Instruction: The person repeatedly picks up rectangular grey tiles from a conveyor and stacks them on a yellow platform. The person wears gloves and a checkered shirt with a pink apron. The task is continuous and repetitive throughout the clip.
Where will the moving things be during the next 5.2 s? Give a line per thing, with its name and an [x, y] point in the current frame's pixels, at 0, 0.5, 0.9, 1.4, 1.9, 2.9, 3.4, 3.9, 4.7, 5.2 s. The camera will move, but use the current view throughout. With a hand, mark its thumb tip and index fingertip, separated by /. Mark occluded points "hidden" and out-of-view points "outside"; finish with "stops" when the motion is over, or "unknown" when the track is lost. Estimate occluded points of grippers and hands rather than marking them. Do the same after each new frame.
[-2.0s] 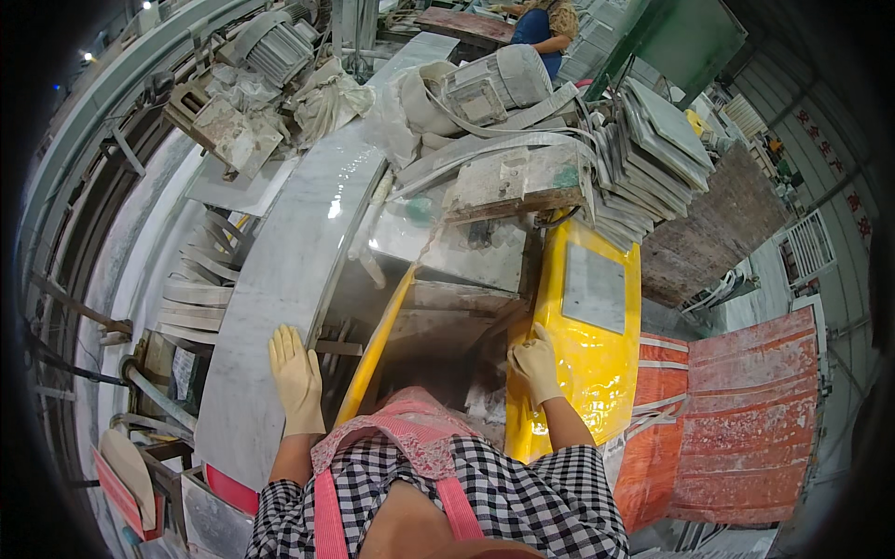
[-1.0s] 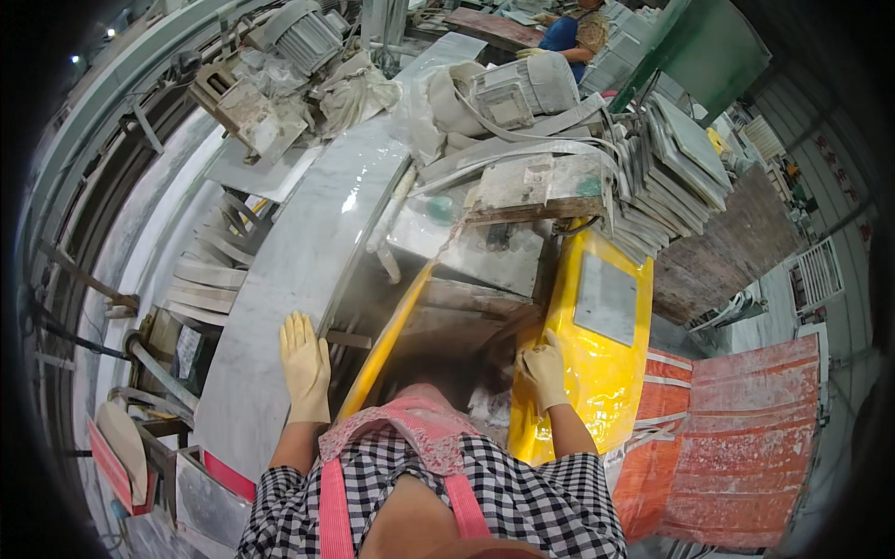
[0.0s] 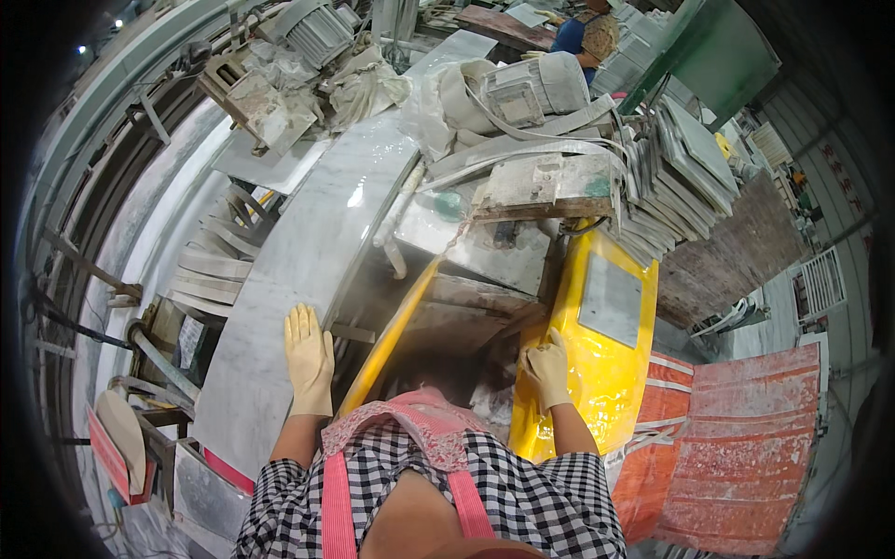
grey marble tile: [249, 416] [249, 416] [249, 416] [247, 417] [241, 437] [245, 446] [205, 438] [510, 291] [627, 287] [625, 290]
right hand: [526, 350]/[533, 360] [525, 354]/[533, 360] [525, 355]/[533, 363] [526, 351]/[534, 356] [525, 347]/[533, 354] [529, 348]/[537, 354] [523, 332]/[524, 338] [546, 332]/[525, 322] [640, 310]/[639, 311] [651, 307]/[652, 307]

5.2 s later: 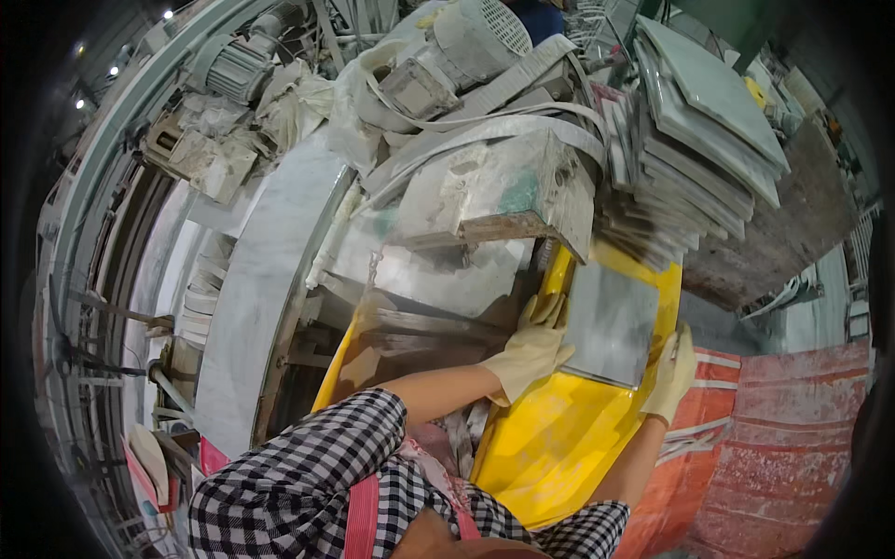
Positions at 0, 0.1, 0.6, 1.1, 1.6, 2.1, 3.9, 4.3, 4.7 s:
grey marble tile: [610, 324] [610, 322] [609, 317] [584, 332] [584, 332] [584, 332] hidden hidden hidden
grey marble tile: [231, 412] [231, 412] [231, 412] [231, 412] [229, 417] [185, 429] [593, 302] stops
left hand: [570, 346]/[562, 306] [574, 342]/[566, 304] [577, 353]/[564, 320] [249, 335]/[234, 310] [223, 392]/[211, 390] [159, 405]/[158, 394] [532, 338]/[543, 314] [533, 314]/[547, 284] [538, 319]/[540, 286]
right hand: [662, 333]/[667, 329] [650, 332]/[663, 323] [650, 333]/[650, 340] [611, 352]/[622, 333] [488, 367]/[489, 353] [423, 359]/[428, 340] [609, 324]/[635, 316] [614, 330]/[636, 325] [615, 330]/[634, 328]

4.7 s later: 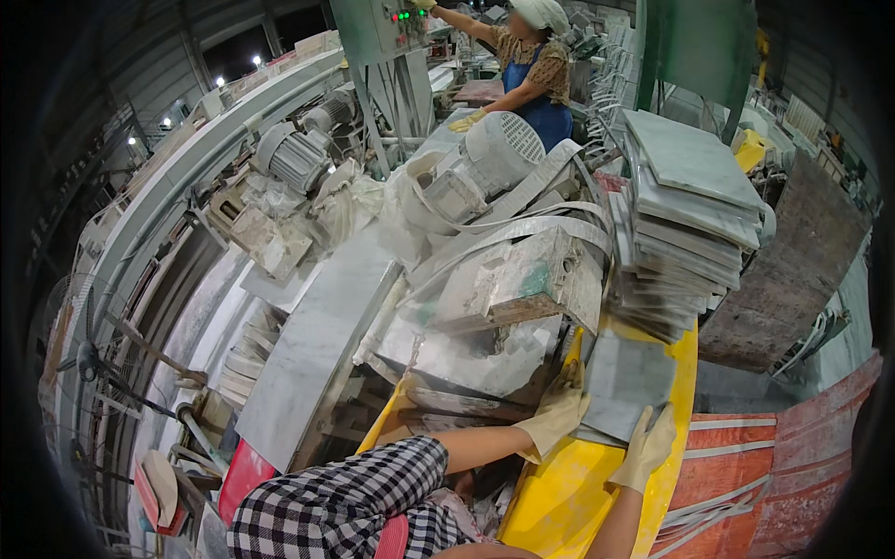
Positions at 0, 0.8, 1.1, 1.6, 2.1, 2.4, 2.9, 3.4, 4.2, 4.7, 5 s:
left hand: [577, 407]/[579, 377] [580, 443]/[577, 386] [578, 444]/[574, 394] [578, 445]/[576, 395] [523, 455]/[545, 437] [348, 408]/[343, 384] [323, 422]/[307, 399] [312, 432]/[299, 410] [299, 439]/[286, 415] stops
right hand: [649, 409]/[668, 405] [658, 409]/[669, 409] [652, 418]/[670, 413] [657, 418]/[670, 411] [634, 430]/[649, 410] [503, 478]/[515, 482] [514, 474]/[532, 481] [508, 471]/[524, 478] [493, 481]/[502, 472] [495, 496]/[503, 500] [499, 488]/[507, 496]

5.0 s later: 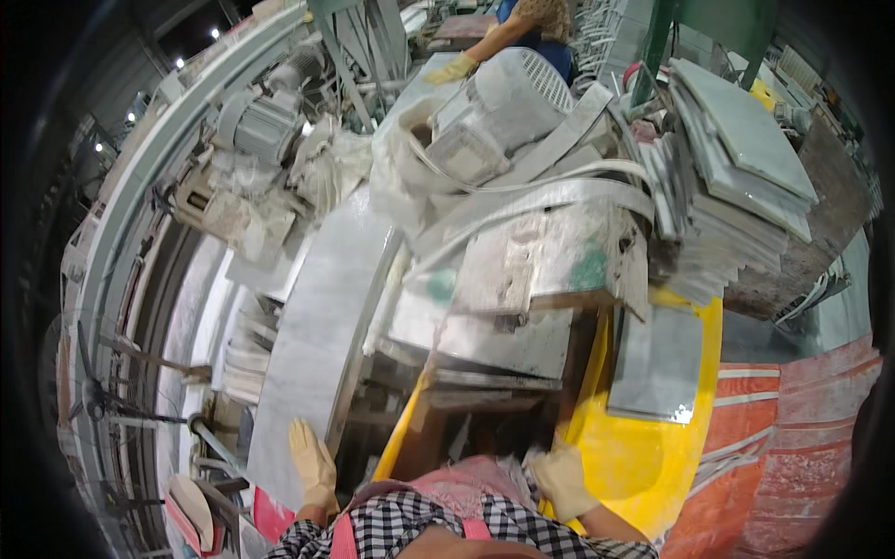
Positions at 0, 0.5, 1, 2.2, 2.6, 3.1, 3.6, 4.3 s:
left hand: [320, 442]/[302, 421] [328, 434]/[313, 415] [335, 429]/[321, 409] stops
right hand: [533, 463]/[541, 470] [539, 447]/[557, 454] [559, 441]/[570, 442] [562, 437]/[576, 441] [561, 442]/[575, 444] [559, 440]/[575, 441] [553, 443]/[569, 447] [557, 447]/[565, 451]

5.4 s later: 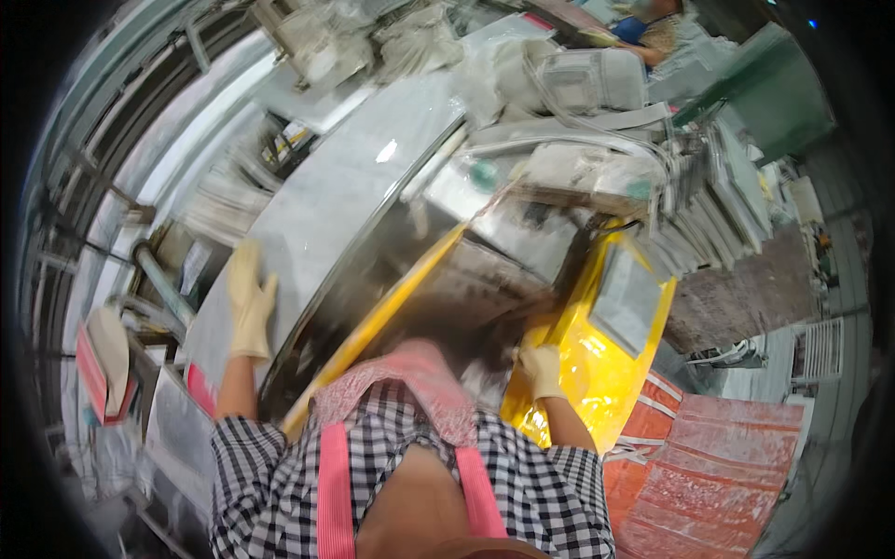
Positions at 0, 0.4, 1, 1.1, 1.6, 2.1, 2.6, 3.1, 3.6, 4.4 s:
grey marble tile: [234, 342] [241, 351] [217, 355] [196, 349] [271, 268] [269, 282] [271, 279] [314, 246] [611, 287] [645, 295]
left hand: [270, 276]/[255, 242] [235, 310]/[220, 292] [199, 312]/[193, 313] [179, 302]/[175, 305] [249, 218]/[242, 229] [252, 257]/[237, 247] [249, 264]/[248, 259] [265, 234]/[261, 234] [579, 277]/[572, 277] [633, 274]/[612, 280]
right hand: [518, 352]/[525, 362] [522, 345]/[535, 351] [522, 344]/[536, 351] [524, 345]/[537, 352] [526, 347]/[537, 353] [523, 351]/[531, 359] [523, 347]/[529, 359] [512, 334]/[515, 349] [587, 338]/[594, 321] [659, 324]/[649, 325]

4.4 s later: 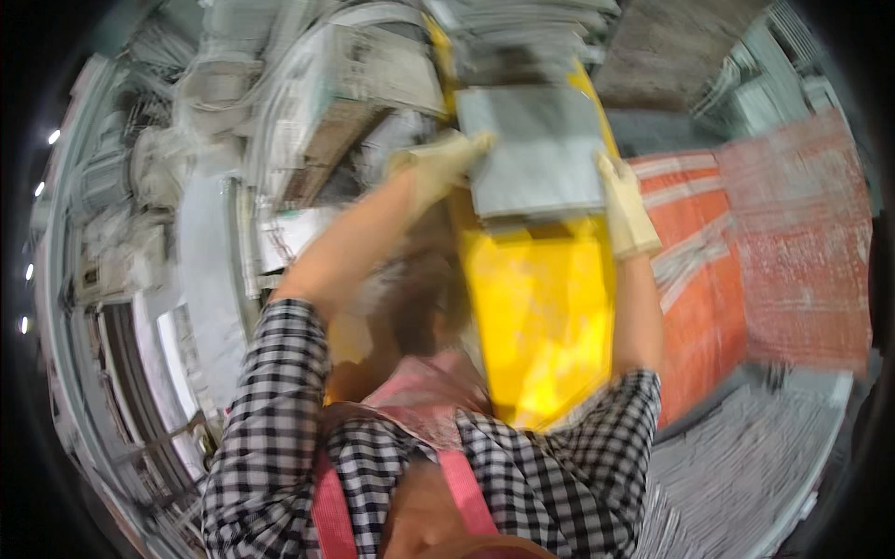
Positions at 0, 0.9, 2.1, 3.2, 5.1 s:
left hand: [497, 139]/[491, 159] [491, 159]/[471, 179] [508, 191]/[488, 184] [234, 392]/[228, 383] [229, 400]/[216, 396]
right hand: [597, 155]/[594, 155] [589, 144]/[600, 140] [576, 163]/[592, 139] [486, 187]/[492, 152] [475, 152]/[466, 139]

